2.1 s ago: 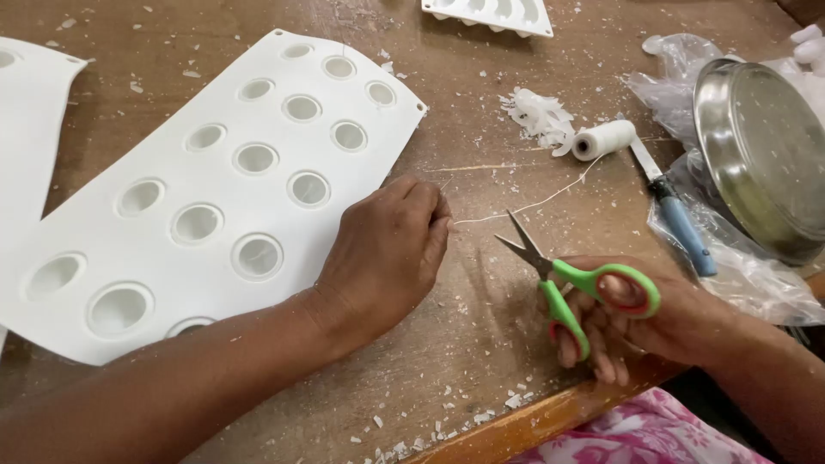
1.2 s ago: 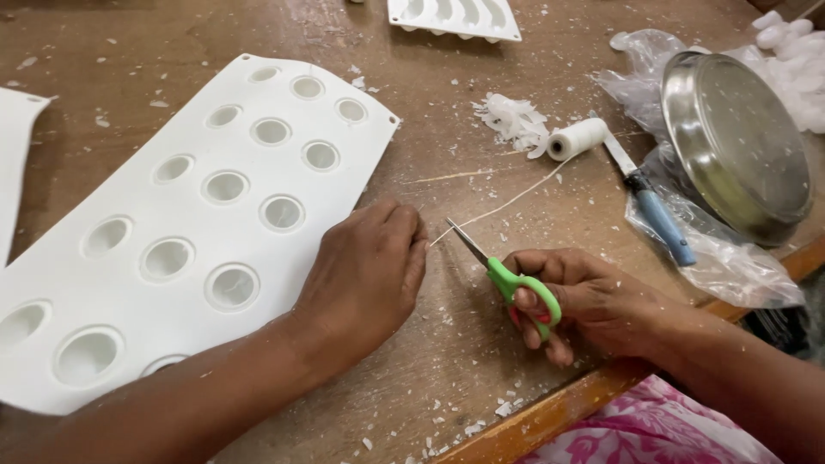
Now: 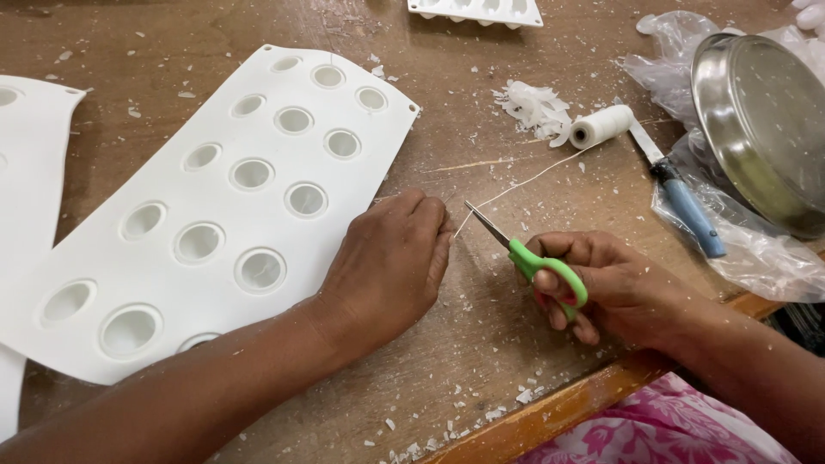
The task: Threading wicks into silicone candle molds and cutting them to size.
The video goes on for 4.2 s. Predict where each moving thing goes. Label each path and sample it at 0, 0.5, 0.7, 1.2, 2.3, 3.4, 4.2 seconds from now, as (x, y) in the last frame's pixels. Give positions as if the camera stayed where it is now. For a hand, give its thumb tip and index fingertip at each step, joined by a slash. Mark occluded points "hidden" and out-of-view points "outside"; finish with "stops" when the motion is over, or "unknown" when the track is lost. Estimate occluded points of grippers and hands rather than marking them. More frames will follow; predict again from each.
green-handled scissors: (526, 258) (544, 216) (535, 227) stops
short piece of white wick: hidden (469, 210) (462, 185) (346, 204) (375, 250) (362, 229) (390, 239)
left hand: (448, 234)/(432, 231) (444, 213)/(427, 212) (438, 187)/(415, 193) (343, 242)/(353, 263) (363, 307)/(344, 305) (369, 285)/(358, 277) (368, 281)/(356, 254)
right hand: (541, 277)/(532, 284) (577, 238)/(584, 234) (573, 204)/(562, 185) (399, 245)/(394, 236) (385, 261)/(380, 263) (397, 278)/(384, 284) (413, 235)/(402, 230)

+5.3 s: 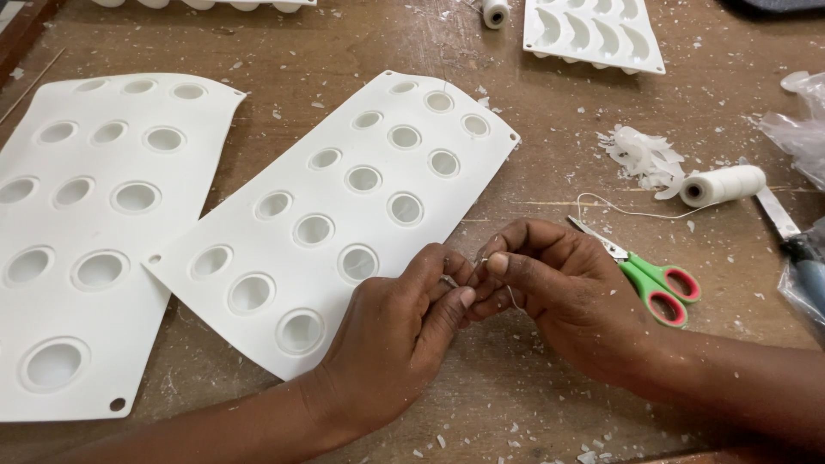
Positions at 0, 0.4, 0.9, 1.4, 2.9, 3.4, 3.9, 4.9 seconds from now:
thin metal needle: (454, 282) (453, 282) (444, 231) (440, 245) (460, 301) (462, 306) (463, 308) (474, 301)
short piece of white wick: (503, 281) (499, 283) (485, 263) (490, 290) (504, 296) (499, 299) (499, 302) (502, 305)
left hand: (468, 291)/(465, 286) (468, 290)/(465, 287) (449, 267)/(468, 246) (468, 290)/(463, 277) (475, 305)/(450, 260) (478, 307)/(468, 292) (477, 309)/(468, 298) (483, 312)/(470, 301)
right hand: (505, 257)/(492, 259) (502, 266)/(488, 265) (506, 267)/(494, 262) (500, 271)/(478, 273) (507, 265)/(495, 265) (503, 269)/(489, 268) (498, 267)/(487, 273) (501, 272)/(492, 276)

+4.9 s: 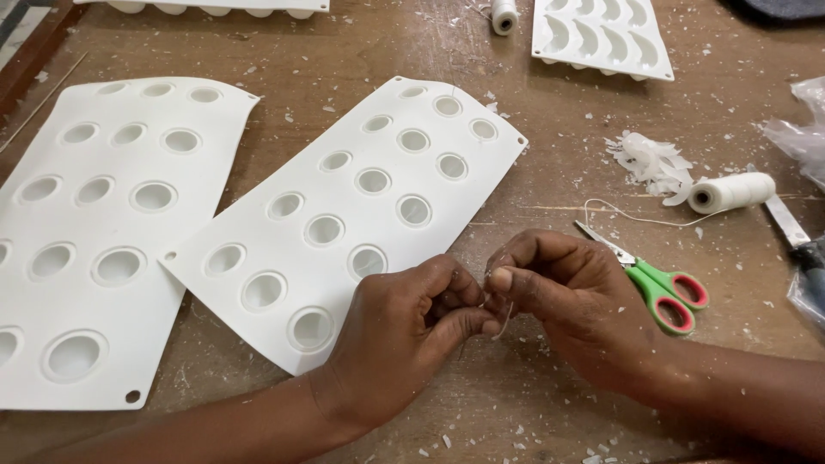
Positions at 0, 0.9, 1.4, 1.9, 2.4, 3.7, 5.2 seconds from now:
thin metal needle: (481, 305) hidden hidden hidden hidden (474, 286) (302, 333)
short piece of white wick: (508, 309) (501, 308) (492, 309) (488, 308) (487, 311) (484, 263) hidden
left hand: (489, 315)/(477, 305) (490, 318)/(462, 308) (472, 282)/(468, 264) (458, 283)/(455, 287) (464, 279)/(454, 283) (471, 328)/(454, 256) (270, 402)/(260, 386)
right hand: (508, 277)/(498, 281) (509, 277)/(493, 272) (501, 282)/(487, 281) (495, 283)/(478, 288) (493, 285)/(472, 284) (509, 272)/(491, 261) (339, 318)/(320, 329)

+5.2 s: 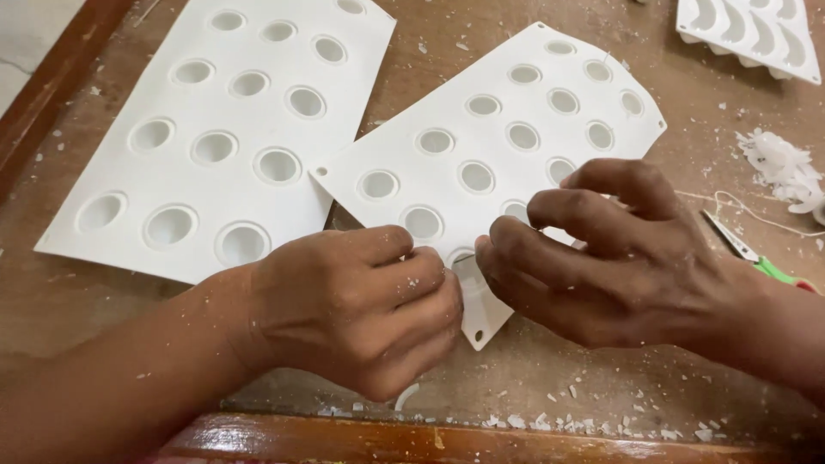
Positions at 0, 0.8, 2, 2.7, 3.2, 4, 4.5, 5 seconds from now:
white silicone mold with round cavities: (507, 155) (565, 118) (563, 122) (556, 118) (558, 117) (577, 111) (531, 163) (531, 163)
thin metal needle: (464, 258) hidden hidden (552, 176) (770, 108) hidden hidden hidden
short piece of white wick: hidden hidden hidden (538, 153) (611, 138) hidden hidden hidden
left hand: (431, 316)/(424, 299) (511, 109)/(501, 109) (510, 100)/(498, 107) (505, 97)/(489, 105) (502, 100)/(487, 110) (513, 106)/(490, 131) (692, 143)/(617, 155) (630, 192)/(589, 160)
right hand: (504, 251)/(490, 257) (541, 150)/(517, 135) (603, 77)/(624, 20) (558, 188)/(579, 144) (667, 121)/(698, 100) outside unknown

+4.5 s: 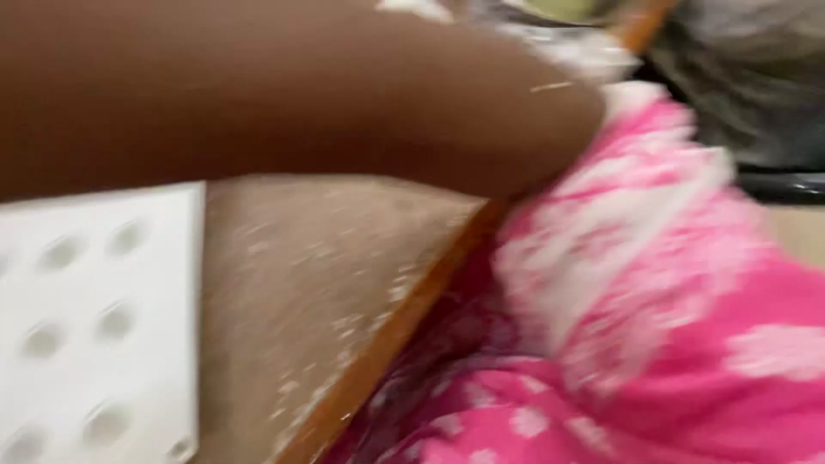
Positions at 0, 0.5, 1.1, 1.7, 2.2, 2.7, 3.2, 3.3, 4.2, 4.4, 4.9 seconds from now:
green-handled scissors: (535, 118) (535, 118) (535, 118) (535, 118) (535, 118) (535, 118) (535, 118) (468, 161) (522, 177) (543, 191) (581, 142)
short piece of white wick: hidden hidden (205, 386) (248, 401) (162, 378) hidden hidden hidden hidden hidden hidden
left hand: (99, 175)/(154, 191) (187, 211)/(160, 202) (184, 448)/(159, 441) outside/(134, 463) (179, 437)/(150, 429) (300, 262)/(274, 253) (320, 210)/(341, 116) (338, 161)/(358, 92) (408, 143)/(400, 156) (409, 148)/(401, 160) (406, 154)/(396, 163)

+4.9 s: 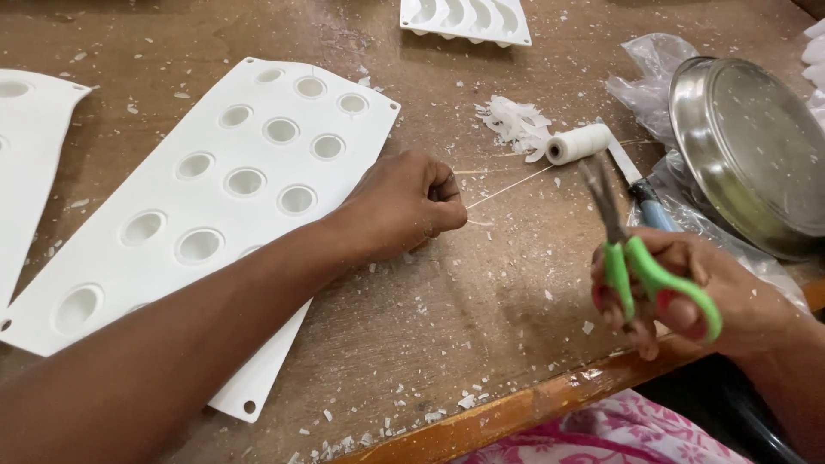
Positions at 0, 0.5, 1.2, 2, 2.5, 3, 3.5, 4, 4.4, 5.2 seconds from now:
green-handled scissors: (632, 264) (540, 262) (549, 252) (432, 280) stops
thin metal needle: hidden hidden hidden (204, 225) (74, 206) (122, 200) (164, 213) (145, 197) (228, 239) (240, 269)
short piece of white wick: hidden hidden (474, 203) (269, 251) (185, 267) (218, 294) (248, 318) (288, 293) (292, 258) (306, 262)
left hand: (459, 218)/(445, 222) (467, 225)/(453, 230) (465, 220)/(453, 223) (250, 288)/(261, 294) (153, 310)/(145, 288) (188, 277)/(170, 281) (219, 283)/(210, 277) (207, 261)/(215, 264) (220, 276)/(206, 236) (234, 287)/(240, 264)
right hand: (667, 313)/(601, 281) (576, 250)/(540, 287) (558, 276)/(538, 273) (295, 263)/(292, 254) (242, 289)/(251, 282) (365, 263)/(368, 253) (234, 295)/(219, 245) (270, 264)/(275, 258) (274, 232)/(272, 224) (282, 221)/(279, 223)

